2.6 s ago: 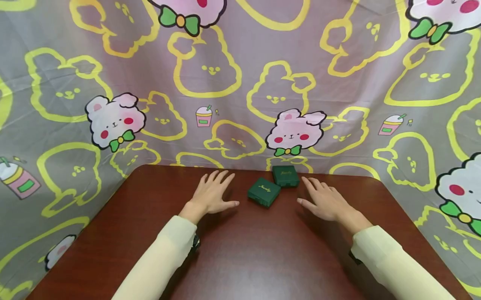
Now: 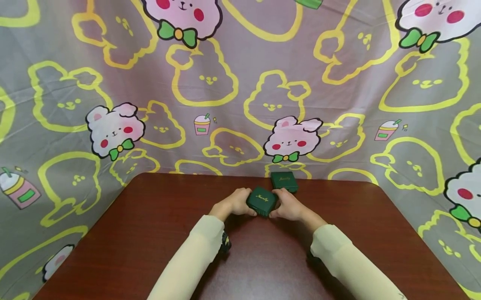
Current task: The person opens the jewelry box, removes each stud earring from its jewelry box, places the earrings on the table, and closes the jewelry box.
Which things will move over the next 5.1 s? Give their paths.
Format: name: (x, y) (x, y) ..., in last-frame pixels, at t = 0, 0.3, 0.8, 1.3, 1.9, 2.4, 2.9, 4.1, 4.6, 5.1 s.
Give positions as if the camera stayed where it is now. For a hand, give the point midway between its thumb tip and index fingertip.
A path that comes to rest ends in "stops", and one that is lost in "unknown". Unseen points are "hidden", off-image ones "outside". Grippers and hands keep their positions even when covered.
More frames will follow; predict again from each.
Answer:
green jewelry box lid with gold lettering: (262, 199) (262, 200) (262, 199) (262, 199) (263, 202) (264, 206) (263, 212) (265, 223) stops
green jewelry box base with black insert: (261, 210) (261, 210) (261, 210) (260, 210) (262, 214) (262, 217) (262, 224) (264, 236) stops
left hand: (254, 206) (254, 207) (253, 206) (253, 205) (253, 207) (253, 211) (251, 219) (253, 232) (255, 233) (252, 235)
right hand: (271, 204) (270, 205) (270, 204) (270, 204) (271, 208) (271, 211) (272, 216) (273, 225) (274, 225) (276, 222)

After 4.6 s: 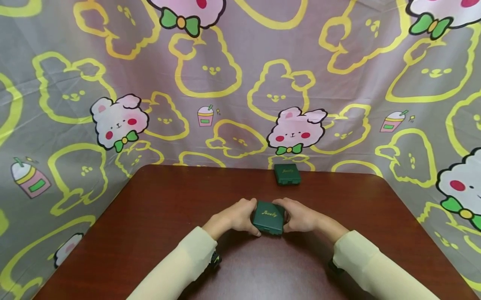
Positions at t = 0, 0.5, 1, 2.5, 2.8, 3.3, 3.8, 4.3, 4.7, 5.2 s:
right hand: (277, 217) (279, 213) (279, 213) (270, 216) stops

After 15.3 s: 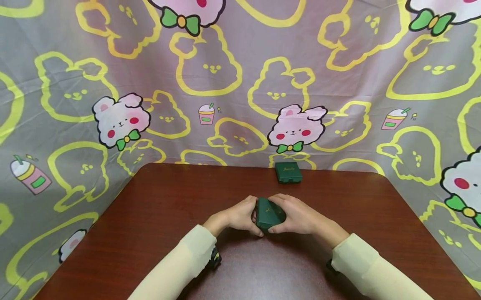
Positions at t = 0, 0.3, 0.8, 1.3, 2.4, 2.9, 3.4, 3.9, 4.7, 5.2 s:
green jewelry box lid with gold lettering: (270, 212) (268, 212) (273, 208) (279, 205) (293, 197) (295, 196) (300, 196) stops
right hand: (267, 215) (266, 216) (272, 211) (277, 208) (293, 198) (296, 198) (301, 198) stops

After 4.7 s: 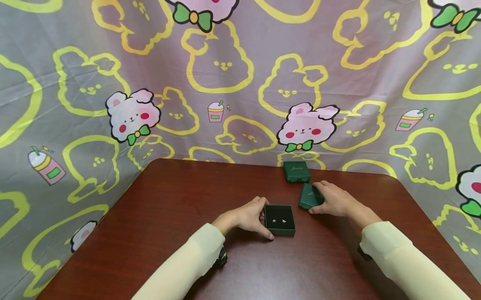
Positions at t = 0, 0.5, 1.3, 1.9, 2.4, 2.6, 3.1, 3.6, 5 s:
right hand: (310, 198) (309, 199) (311, 198) (312, 197) (311, 204) (309, 205) (298, 209) (289, 214) (282, 223)

